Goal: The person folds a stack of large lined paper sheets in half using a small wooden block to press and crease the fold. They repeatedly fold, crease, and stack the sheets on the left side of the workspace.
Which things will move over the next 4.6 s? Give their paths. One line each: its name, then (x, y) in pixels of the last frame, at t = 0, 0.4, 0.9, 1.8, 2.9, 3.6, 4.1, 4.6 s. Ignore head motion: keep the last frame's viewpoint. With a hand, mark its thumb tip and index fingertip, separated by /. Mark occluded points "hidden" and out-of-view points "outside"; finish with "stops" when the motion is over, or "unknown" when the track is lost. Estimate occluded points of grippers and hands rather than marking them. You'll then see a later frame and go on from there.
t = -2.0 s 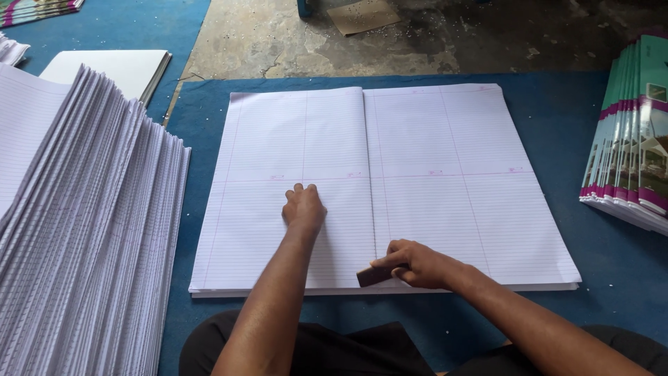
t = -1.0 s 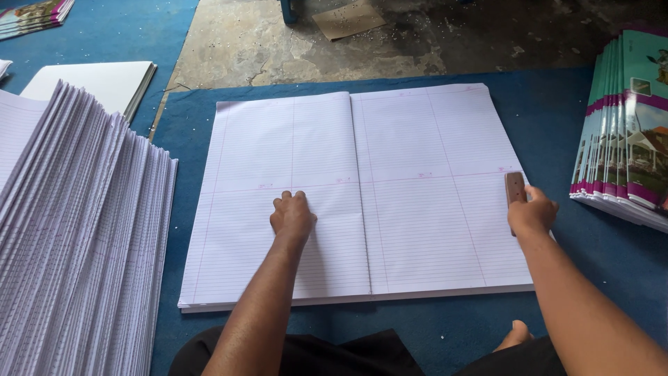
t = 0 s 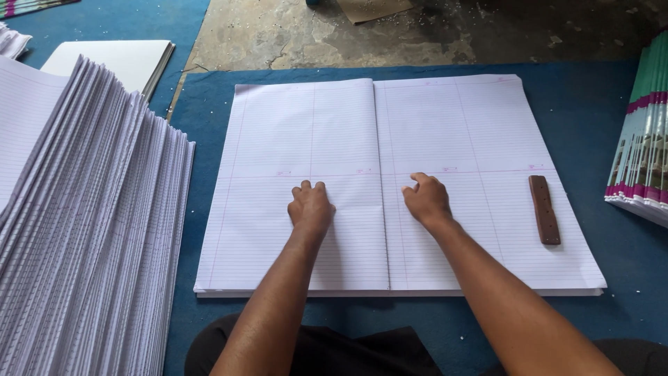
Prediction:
folded bunch of lined paper sheets: (297, 182) (299, 182) (311, 180) (417, 179) (394, 182) (386, 180) (383, 180) (381, 180)
left hand: (332, 207)/(320, 194) (334, 207)/(323, 197) (317, 198)/(311, 187) (333, 208)/(328, 200) (332, 211)/(337, 213) (349, 201)/(340, 202) stops
right hand: (404, 189)/(414, 177) (375, 183)/(393, 176) (387, 171)/(386, 182) (497, 166)/(497, 177) (436, 186)/(433, 160) (398, 197)/(417, 162) (389, 198)/(407, 162) (385, 202)/(405, 164)

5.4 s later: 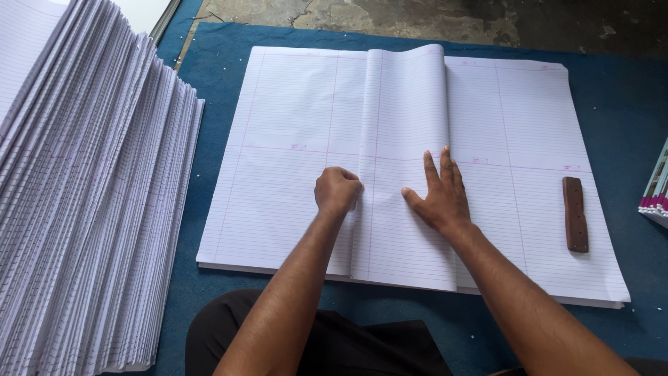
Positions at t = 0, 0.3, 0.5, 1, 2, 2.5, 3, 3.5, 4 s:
small brown wooden block: (575, 214) (575, 214) (575, 214) (575, 214) (555, 205) (462, 182) (444, 204) (440, 179) (441, 132)
left hand: (359, 185)/(357, 185) (356, 188)/(357, 186) (360, 178)/(365, 166) (368, 190)/(369, 185) (376, 201)/(377, 155) (376, 200)/(378, 153) (376, 197)/(380, 152) (381, 174)/(397, 150) (381, 169)/(398, 148)
right hand: (404, 193)/(430, 153) (404, 192)/(430, 153) (406, 192)/(431, 153) (475, 176)/(476, 161) (537, 201)/(546, 199) (457, 193)/(443, 172) (450, 217)/(430, 196) (448, 195)/(431, 175) (446, 154)/(434, 135)

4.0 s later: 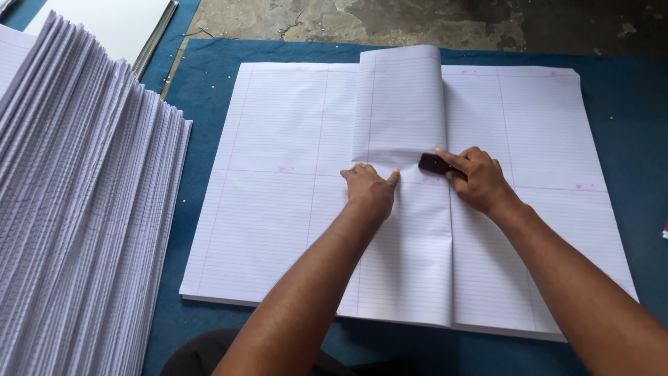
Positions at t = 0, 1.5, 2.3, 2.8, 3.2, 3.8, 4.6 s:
small brown wooden block: (440, 165) (434, 48) (432, 99) (448, 167) (459, 234) (465, 319) outside
left hand: (378, 192)/(397, 168) (366, 192)/(390, 163) (367, 187)/(392, 166) (361, 202)/(379, 173) (364, 203)/(369, 183) (364, 200)/(363, 184) (362, 199)/(363, 184)
right hand: (450, 174)/(436, 153) (442, 76)/(452, 54) (439, 122)/(433, 101) (446, 174)/(436, 151) (452, 220)/(436, 197) (458, 277)/(430, 257) (462, 322)/(436, 311)

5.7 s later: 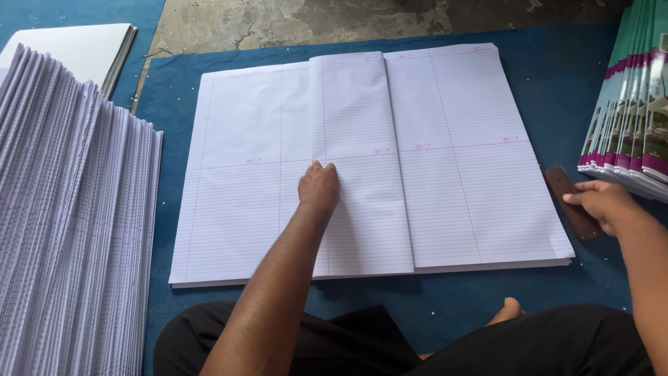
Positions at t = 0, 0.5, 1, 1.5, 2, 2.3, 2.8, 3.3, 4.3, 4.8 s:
folded bunch of lined paper sheets: (357, 160) (357, 160) (350, 159) (354, 157) (410, 132) (380, 149) (367, 160) (323, 165) outside outside
left hand: (326, 181)/(328, 168) (365, 189)/(367, 188) (399, 194)/(376, 158) (383, 163)/(377, 151) (389, 114)/(383, 96) (350, 149)/(345, 135) (340, 188)/(321, 177) (287, 176)/(283, 156) outside outside
right hand: (566, 197)/(575, 191) (559, 177)/(571, 179) (473, 163)/(477, 162) (425, 176)/(432, 171) (438, 141)/(427, 163) (417, 164)/(419, 177) (400, 190)/(406, 181) (354, 190)/(359, 184) outside outside

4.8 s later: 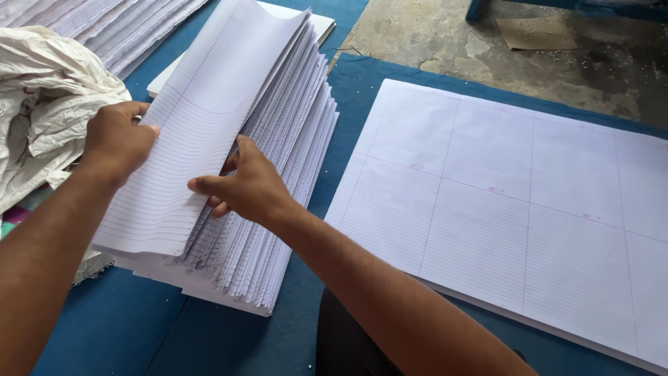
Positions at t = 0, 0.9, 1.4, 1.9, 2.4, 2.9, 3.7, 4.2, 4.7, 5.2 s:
bunch of large lined paper sheets: (527, 204) (527, 204) (527, 204) (527, 204) (527, 204) (527, 204) (526, 200) (533, 196) (546, 193) (531, 193)
left hand: (158, 130)/(152, 113) (209, 109)/(195, 82) (412, 138)/(411, 132) (469, 245)/(472, 232) (548, 274)/(551, 263) (602, 297)/(602, 284) (610, 303)/(619, 284) (660, 289)/(641, 282) (655, 244)/(624, 248) (632, 216)/(619, 225)
right hand: (193, 180)/(220, 152) (271, 176)/(285, 144) (440, 202)/(443, 188) (566, 268)/(563, 254) outside outside outside outside outside outside

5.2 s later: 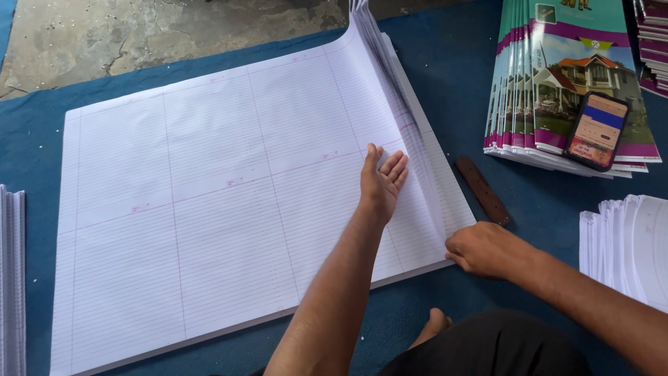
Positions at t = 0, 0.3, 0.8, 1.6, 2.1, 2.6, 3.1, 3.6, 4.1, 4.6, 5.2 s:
left hand: (371, 148)/(380, 151) (358, 138)/(376, 141) (366, 122)/(370, 131) (394, 130)/(371, 128) (396, 137)/(396, 127) (404, 136)/(393, 131) (400, 139)/(395, 132) (400, 136)/(401, 137) (391, 140)/(396, 147) (388, 137)/(393, 145) (388, 131)/(370, 118)
right hand: (448, 258)/(464, 262) (459, 258)/(472, 259) (460, 259)/(475, 262) (462, 260)/(478, 262) (460, 260)/(475, 260) (460, 261)/(476, 261) (460, 261)/(476, 261) (460, 261)/(474, 261) (452, 258)/(469, 255) (423, 169)/(432, 170) (449, 156)/(441, 162)

